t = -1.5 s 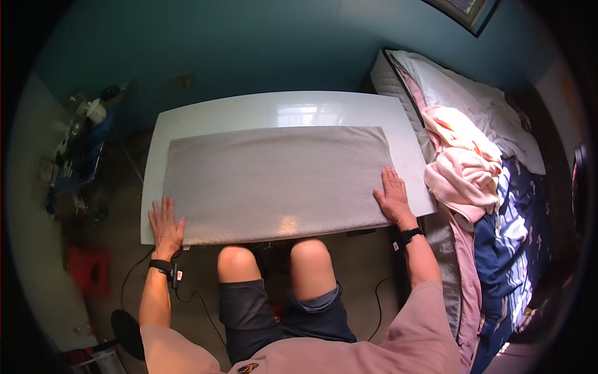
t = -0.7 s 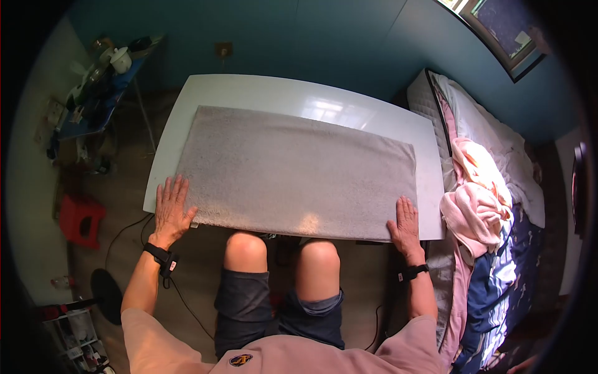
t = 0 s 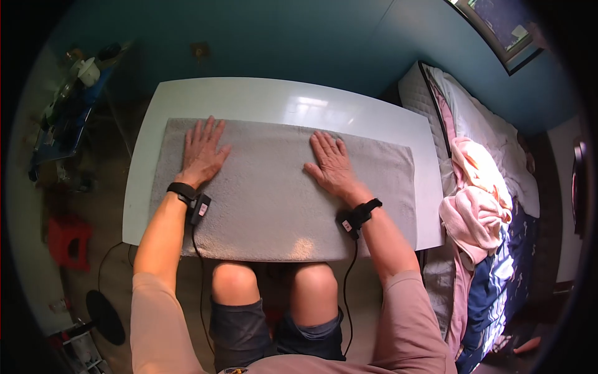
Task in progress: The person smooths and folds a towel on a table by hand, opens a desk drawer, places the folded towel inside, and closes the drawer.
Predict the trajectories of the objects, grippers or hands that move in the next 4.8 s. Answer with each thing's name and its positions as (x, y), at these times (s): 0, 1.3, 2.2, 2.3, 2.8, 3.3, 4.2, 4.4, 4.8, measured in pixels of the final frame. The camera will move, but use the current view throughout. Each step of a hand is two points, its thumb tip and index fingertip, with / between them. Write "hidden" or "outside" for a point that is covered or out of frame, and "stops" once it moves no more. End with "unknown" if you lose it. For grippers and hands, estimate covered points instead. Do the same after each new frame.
left hand: (227, 148)/(218, 121) (268, 162)/(258, 130) (189, 148)/(180, 122) (191, 148)/(182, 123) (234, 212)/(229, 179) (175, 212)/(164, 183) (193, 237)/(195, 207) (182, 239)/(179, 207) (231, 157)/(226, 127)
right hand: (307, 165)/(314, 137) (279, 167)/(283, 136) (384, 159)/(395, 140) (384, 160)/(396, 141) (300, 219)/(302, 185) (397, 214)/(410, 191) (376, 230)/(387, 204) (393, 229)/(407, 206) (316, 172)/(323, 142)

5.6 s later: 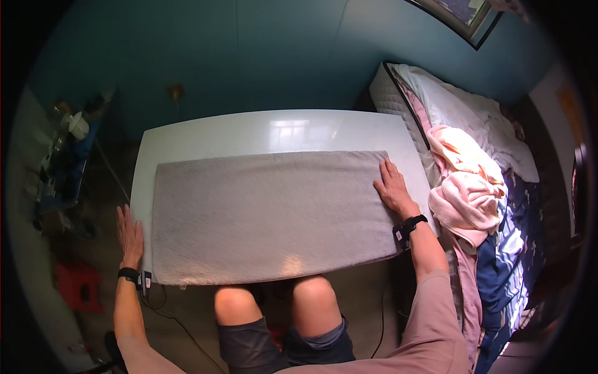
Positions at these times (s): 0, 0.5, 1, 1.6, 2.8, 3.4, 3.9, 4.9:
gray towel: (275, 216) (275, 216) (287, 209) (282, 210) (283, 212) (282, 212) (286, 209) (298, 293)
left hand: (138, 225)/(127, 206) (171, 288)/(177, 264) (163, 279)/(173, 264) (153, 237)/(151, 236) (163, 263)/(163, 259) (160, 274)/(164, 258) (157, 265)/(163, 255) (58, 313)/(53, 298)
right hand: (375, 182)/(383, 162) (402, 264)/(394, 239) (405, 247)/(399, 239) (400, 216)/(397, 215) (407, 242)/(403, 232) (406, 245)/(402, 230) (405, 237)/(399, 228) (488, 240)/(483, 237)

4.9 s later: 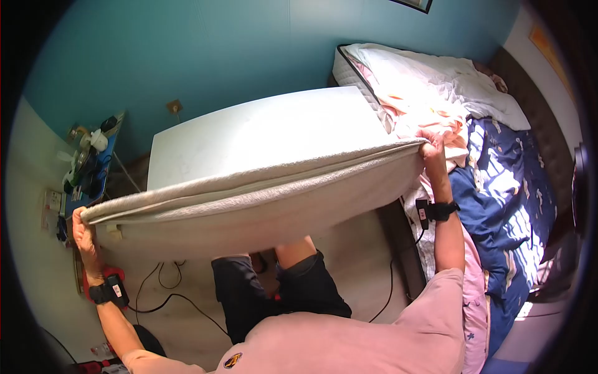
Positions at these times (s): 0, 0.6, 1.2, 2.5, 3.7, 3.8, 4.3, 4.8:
gray towel: (257, 207) (262, 238) (265, 247) (267, 249) (267, 254) (265, 255) (275, 254) (264, 250)
left hand: (88, 220)/(88, 211) (136, 243)/(130, 220) (180, 244)/(175, 227) (174, 233)/(175, 228) (177, 242)/(175, 238) (178, 242)/(176, 240) (192, 254)/(193, 253) (173, 248)/(172, 246)
right hand: (420, 145)/(413, 144) (378, 171)/(374, 163) (325, 191)/(313, 180) (334, 183)/(328, 176) (344, 179)/(342, 173) (344, 179)/(341, 173) (347, 179)/(346, 173) (347, 176)/(338, 171)

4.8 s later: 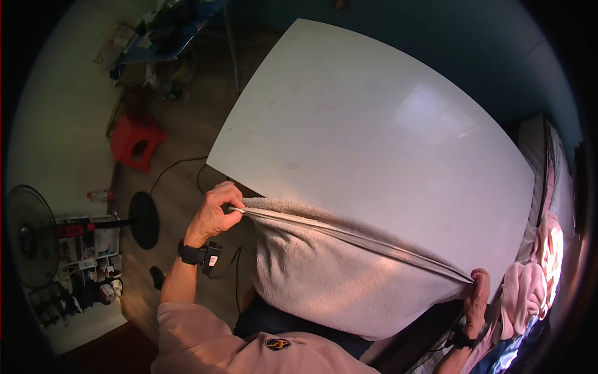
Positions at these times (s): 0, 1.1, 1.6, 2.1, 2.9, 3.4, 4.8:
gray towel: (346, 273) (459, 317) (428, 274) (399, 186) (411, 184) stops

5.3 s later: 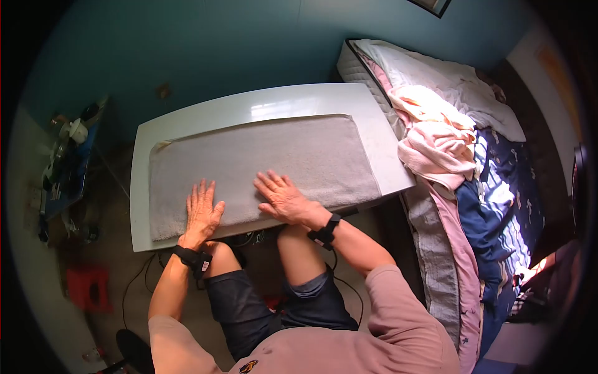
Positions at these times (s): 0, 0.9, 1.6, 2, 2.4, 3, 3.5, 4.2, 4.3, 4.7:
left hand: (219, 207)/(208, 184) (199, 213)/(186, 190) (175, 211)/(158, 189) (201, 169)/(195, 149) (176, 165)/(168, 149) (184, 150)/(176, 135) (214, 149)/(212, 129) (168, 152)/(161, 139) (160, 162)/(151, 145) (171, 228)/(155, 210)
right hand: (264, 205)/(260, 179) (305, 193)/(309, 165) (345, 169)/(355, 146) (264, 169)/(261, 146) (330, 136)/(334, 120) (312, 124)/(317, 110) (258, 146)/(255, 128) (338, 125)/(343, 111) (338, 127)/(342, 110) (314, 183)/(305, 163)

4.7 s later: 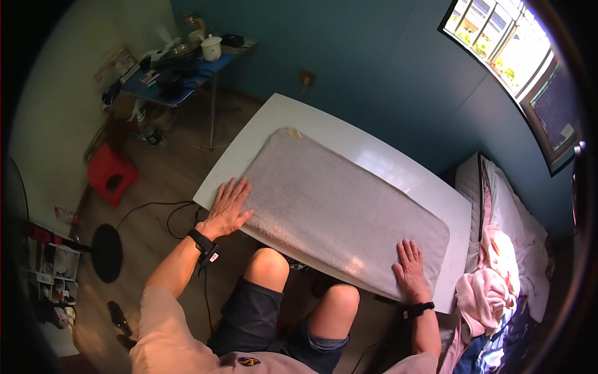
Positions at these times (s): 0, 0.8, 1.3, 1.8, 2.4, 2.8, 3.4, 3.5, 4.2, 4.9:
gray towel: (338, 211) (338, 211) (338, 211) (338, 211) (338, 211) (355, 220) (351, 243) (354, 235) (347, 225) (354, 222)
left hand: (251, 214)/(246, 185) (261, 209)/(262, 180) (320, 232)/(329, 202) (260, 221)/(274, 197) (235, 212)/(254, 207) (233, 201)/(248, 197) (209, 186)/(217, 181) (218, 163)/(223, 158) (256, 150)/(257, 141) (255, 149)/(257, 135)
right hand: (394, 267)/(399, 246) (426, 286)/(438, 271) (388, 266)/(405, 244) (425, 290)/(436, 276) (425, 310)/(428, 298) (431, 305)/(432, 295) (441, 316)/(441, 311) (450, 302)/(450, 297) (441, 257)/(441, 256) (442, 255)/(444, 255)

